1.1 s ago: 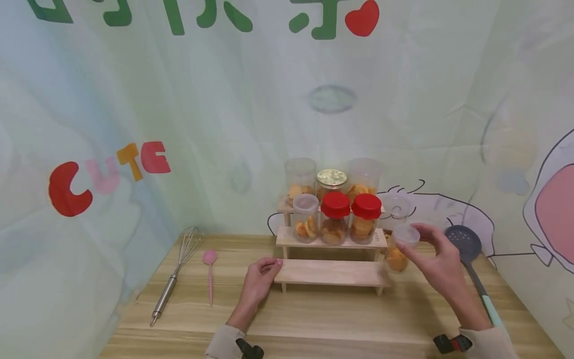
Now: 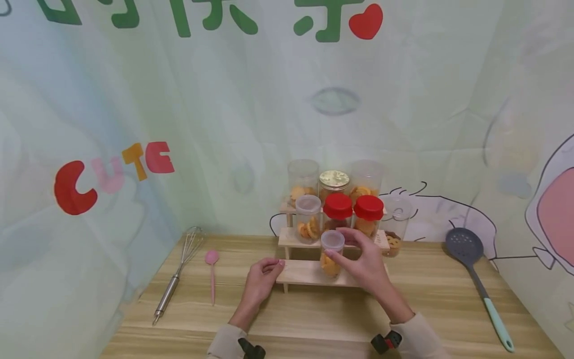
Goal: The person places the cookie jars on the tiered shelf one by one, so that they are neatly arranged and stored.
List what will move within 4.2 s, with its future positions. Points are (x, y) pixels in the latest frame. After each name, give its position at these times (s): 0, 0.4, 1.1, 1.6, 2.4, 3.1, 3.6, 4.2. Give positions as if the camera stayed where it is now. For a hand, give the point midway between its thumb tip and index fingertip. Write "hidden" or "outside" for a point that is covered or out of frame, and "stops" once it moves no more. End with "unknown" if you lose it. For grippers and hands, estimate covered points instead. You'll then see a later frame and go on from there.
small clear cookie jar: (331, 253) (318, 256) stops
right hand: (320, 240) (307, 244) (309, 247) (314, 243) (383, 227) (393, 210) (387, 208) (392, 210)

